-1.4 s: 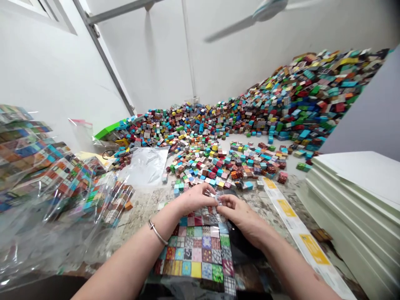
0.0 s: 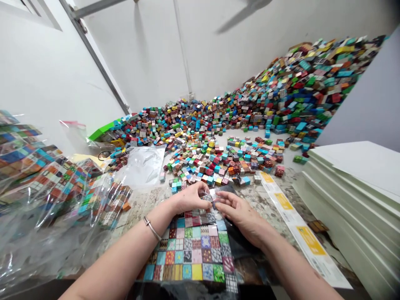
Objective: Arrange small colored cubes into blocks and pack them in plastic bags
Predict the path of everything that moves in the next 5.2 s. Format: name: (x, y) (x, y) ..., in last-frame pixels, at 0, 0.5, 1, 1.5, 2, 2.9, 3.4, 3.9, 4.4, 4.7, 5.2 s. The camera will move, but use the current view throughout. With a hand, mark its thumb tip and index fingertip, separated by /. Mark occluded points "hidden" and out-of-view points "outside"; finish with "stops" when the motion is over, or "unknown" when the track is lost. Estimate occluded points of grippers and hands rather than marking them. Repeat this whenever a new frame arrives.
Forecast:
left hand: (210, 207)/(210, 194) (214, 201)/(212, 195) (212, 202)/(210, 197) (204, 195)/(201, 189) (198, 187)/(196, 184) (195, 197)/(192, 189) (195, 195)/(192, 187) (194, 193)/(193, 189) (198, 187)/(195, 191) (196, 193)/(191, 191) (201, 203)/(196, 184)
right hand: (215, 203)/(215, 193) (216, 209)/(214, 194) (214, 209)/(214, 196) (243, 287)/(239, 238) (236, 249)/(231, 228) (230, 240)/(227, 232) (232, 242)/(226, 233) (232, 241)/(226, 232) (229, 238)/(225, 232) (230, 239)/(224, 230) (229, 235)/(225, 221)

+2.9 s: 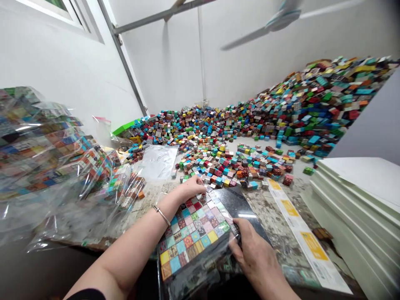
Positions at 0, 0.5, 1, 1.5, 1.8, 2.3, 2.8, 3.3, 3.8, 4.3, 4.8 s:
left hand: (204, 192)/(203, 185) (205, 191)/(202, 184) (204, 189)/(203, 185) (208, 184)/(205, 187) (206, 190)/(202, 187) (211, 197)/(207, 180) (231, 257)/(223, 210) (228, 258)/(223, 210) (190, 192)/(192, 181) (196, 188)/(200, 186) (194, 187)/(196, 182)
right hand: (235, 232)/(233, 225) (237, 234)/(232, 225) (237, 234)/(231, 225) (234, 232)/(230, 225) (235, 232)/(230, 224) (234, 229)/(231, 216) (235, 228)/(231, 220) (234, 226)/(234, 224) (235, 228)/(234, 219) (235, 225)/(232, 218) (236, 224)/(232, 214)

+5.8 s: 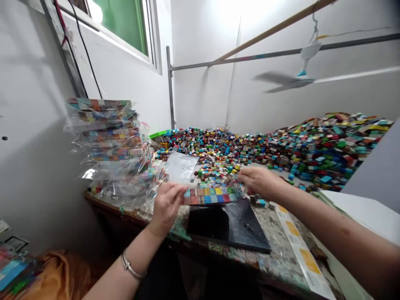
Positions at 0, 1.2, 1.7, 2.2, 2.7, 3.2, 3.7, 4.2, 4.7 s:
block of colored cubes in a clear plastic bag: (212, 196) (228, 194) (228, 205) (223, 199) (225, 219) (225, 228) (225, 229) (226, 228) (225, 235)
left hand: (183, 191)/(188, 187) (202, 174)/(204, 182) (200, 182)/(202, 188) (196, 173)/(198, 175) (199, 248)/(206, 238) (204, 263)/(211, 254) (205, 269)/(216, 262) (207, 223)/(210, 211) (230, 200)/(233, 194)
right hand: (240, 174)/(242, 182) (260, 175)/(263, 180) (257, 172)/(258, 180) (257, 171)/(250, 172) (273, 238)/(267, 222) (261, 251)/(268, 236) (260, 240)/(260, 232) (258, 239)/(258, 235) (256, 245)/(257, 238)

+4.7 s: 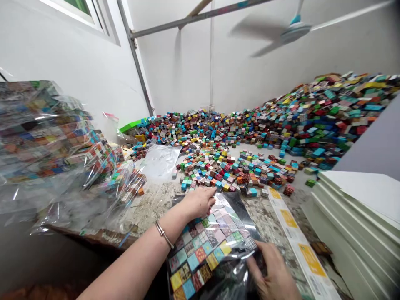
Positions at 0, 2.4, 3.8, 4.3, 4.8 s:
block of colored cubes in a clear plastic bag: (211, 246) (200, 240) (203, 224) stops
left hand: (216, 199)/(219, 190) (158, 208)/(162, 208) (169, 261)/(169, 237) (165, 267)/(168, 246) (167, 252)/(173, 252)

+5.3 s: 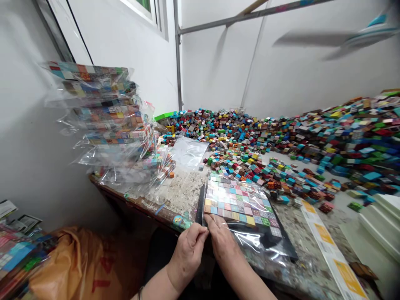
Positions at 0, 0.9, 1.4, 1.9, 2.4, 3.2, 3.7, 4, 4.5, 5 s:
left hand: (204, 234)/(208, 238) (200, 231)/(203, 234) (197, 231)/(197, 217) (207, 216)/(199, 190) (211, 188)/(203, 179) (216, 190)/(218, 181) (237, 188)/(235, 177) (257, 200)/(251, 185) (257, 200)/(254, 184) (255, 200)/(257, 188)
right hand: (212, 229)/(202, 214) (212, 236)/(202, 218) (276, 212)/(265, 210) (263, 182)/(258, 188) (258, 183)/(253, 187) (254, 186)/(252, 189) (262, 184)/(254, 187) (261, 186)/(256, 191) (259, 186)/(252, 186) (256, 186)/(254, 192)

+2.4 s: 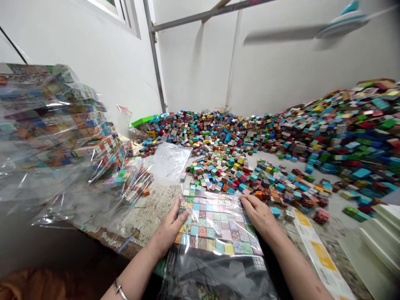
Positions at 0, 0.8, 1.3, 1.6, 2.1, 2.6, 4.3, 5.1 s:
left hand: (187, 211)/(180, 196) (193, 213)/(197, 199) (217, 209)/(216, 193) (241, 223)/(235, 200) (241, 223)/(238, 200) (240, 222)/(242, 204) (239, 219)/(237, 201) (238, 219)/(237, 201)
right hand: (242, 198)/(238, 201) (239, 201)/(238, 204) (247, 199)/(239, 202) (246, 201)/(242, 206) (244, 201)/(237, 201) (241, 201)/(240, 209) outside outside

